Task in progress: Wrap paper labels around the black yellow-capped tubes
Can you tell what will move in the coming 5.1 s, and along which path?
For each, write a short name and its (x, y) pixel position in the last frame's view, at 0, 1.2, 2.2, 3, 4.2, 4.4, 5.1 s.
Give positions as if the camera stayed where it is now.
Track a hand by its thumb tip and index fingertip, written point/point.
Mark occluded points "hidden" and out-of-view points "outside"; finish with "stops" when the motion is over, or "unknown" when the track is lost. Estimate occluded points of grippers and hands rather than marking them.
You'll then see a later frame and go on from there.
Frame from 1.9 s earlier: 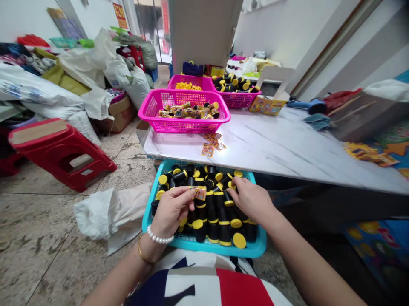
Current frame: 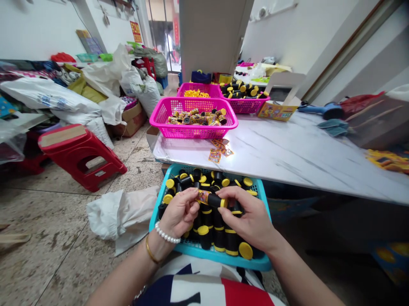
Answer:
orange printed label: (203, 197) (200, 199) (215, 208) (210, 202) hidden hidden hidden
orange printed label: (215, 156) (215, 156) (215, 156) (215, 156) (215, 156) (215, 156) (226, 173)
left hand: (201, 189)/(197, 194) (213, 206)/(211, 197) (215, 201)/(216, 206) (207, 187)/(214, 194) (198, 181)/(199, 171) (208, 163)/(208, 159) (221, 169)/(224, 169)
right hand: (223, 207)/(220, 197) (221, 210)/(218, 200) (222, 209)/(218, 200) (215, 199)/(213, 196) (218, 192)/(206, 187) (218, 192)/(208, 187) (232, 173)/(224, 176)

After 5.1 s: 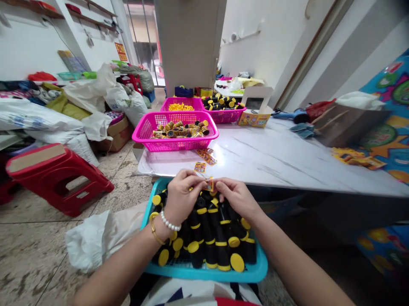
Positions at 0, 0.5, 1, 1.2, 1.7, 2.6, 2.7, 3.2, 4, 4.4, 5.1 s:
orange printed label: (210, 184) (204, 209) (199, 208) (199, 209) (193, 223) (191, 229) (189, 232) (188, 231) (179, 215) (191, 207) (192, 202)
left hand: (204, 181)/(207, 180) (188, 217)/(191, 218) (191, 212)/(193, 210) (190, 211)/(194, 212) (188, 216)/(187, 211) (188, 228)/(189, 230) (187, 229)/(187, 231) (183, 226)/(184, 227) (175, 212)/(177, 213) (188, 204)/(187, 204) (191, 199)/(190, 202)
right hand: (214, 183)/(209, 186) (205, 203)/(204, 192) (203, 203)/(205, 198) (205, 204)/(206, 200) (197, 219)/(196, 213) (197, 227)/(196, 220) (194, 230)/(193, 225) (199, 191)/(202, 187) (208, 204)/(203, 196) (211, 207)/(210, 194) (207, 205)/(211, 199)

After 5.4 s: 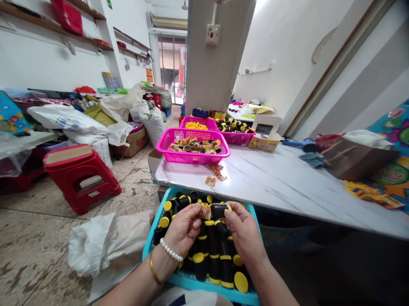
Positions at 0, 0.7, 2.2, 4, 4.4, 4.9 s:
orange printed label: (204, 211) (203, 212) (205, 213) (189, 234) (193, 248) (202, 243)
black tube with yellow cap: (219, 211) (214, 214) (218, 215) (195, 237) (197, 249) (205, 244)
left hand: (202, 206)/(201, 209) (202, 210)/(204, 212) (206, 209)/(204, 212) (197, 243)/(194, 233) (204, 256)/(203, 240) (210, 252)/(209, 235)
right hand: (224, 209)/(223, 207) (214, 220)/(220, 212) (219, 216)/(225, 212) (201, 253)/(202, 237) (209, 258)/(203, 245) (211, 254)/(212, 240)

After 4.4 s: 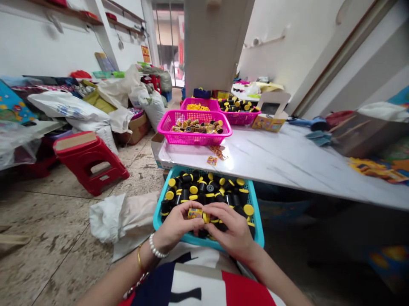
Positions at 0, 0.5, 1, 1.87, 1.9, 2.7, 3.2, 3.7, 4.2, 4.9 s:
orange printed label: (195, 214) (203, 210) (203, 209) (206, 214) (207, 217) (211, 163) hidden hidden hidden hidden
black tube with yellow cap: (199, 215) (206, 211) (205, 210) (208, 217) (208, 218) (212, 164) hidden hidden hidden hidden
orange printed label: (212, 161) (212, 161) (212, 161) (212, 161) (212, 161) (212, 161) (212, 161) (212, 159) (201, 182) (197, 188)
left hand: (205, 220)/(204, 210) (210, 217)/(210, 204) (202, 205)/(203, 209) (204, 205)/(208, 213) (205, 206)/(209, 212) (207, 211)/(211, 215) (188, 199)/(191, 204) (196, 184)/(196, 188) (193, 179)/(192, 181) (195, 190)/(194, 192)
right hand: (210, 222)/(204, 211) (212, 219)/(212, 208) (210, 215)/(209, 206) (213, 219)/(212, 215) (214, 218)/(213, 215) (213, 162)/(211, 159) (211, 166)/(210, 168) (213, 158)/(213, 161) (206, 184)/(204, 184) (198, 200)/(194, 197)

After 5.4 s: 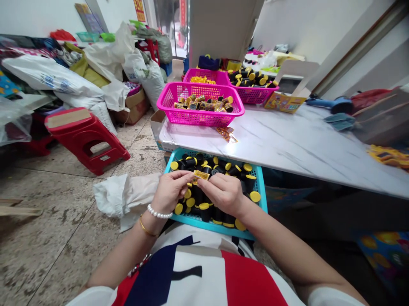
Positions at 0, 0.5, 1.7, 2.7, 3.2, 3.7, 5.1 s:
orange printed label: (201, 176) (200, 180) (201, 182) (203, 181) (212, 190) (211, 184) (211, 192)
black tube with yellow cap: hidden hidden (217, 183) (210, 183) (214, 191) (212, 185) (211, 193)
left hand: (196, 174)/(195, 177) (198, 177)/(198, 182) (198, 176)/(194, 181) (203, 182)/(204, 176) (217, 196)/(217, 183) (212, 190)/(213, 180) (213, 199)/(214, 188)
right hand: (202, 185)/(198, 182) (203, 189)/(196, 184) (218, 189)/(219, 178) (211, 191)/(213, 177) (220, 198)/(221, 187) (219, 193)/(220, 180) (216, 201)/(216, 194)

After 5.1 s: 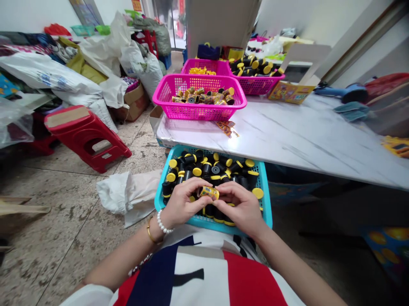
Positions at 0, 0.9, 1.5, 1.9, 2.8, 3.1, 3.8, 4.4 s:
black tube with yellow cap: (210, 193) (208, 195) (212, 198) (211, 192) (215, 193) (214, 197) (212, 189) (209, 201)
left hand: (212, 199)/(213, 188) (210, 196)/(213, 198) (213, 199)/(214, 197) (214, 198)/(214, 191) (213, 183)/(215, 192) (213, 186)/(213, 195) (215, 191)/(215, 185) (209, 187)/(212, 193)
right hand: (216, 201)/(215, 194) (214, 208)/(210, 206) (217, 208)/(216, 190) (218, 205)/(219, 192) (219, 199)/(220, 196) (220, 201)/(217, 198) (214, 196)/(216, 189) (215, 204)/(214, 201)

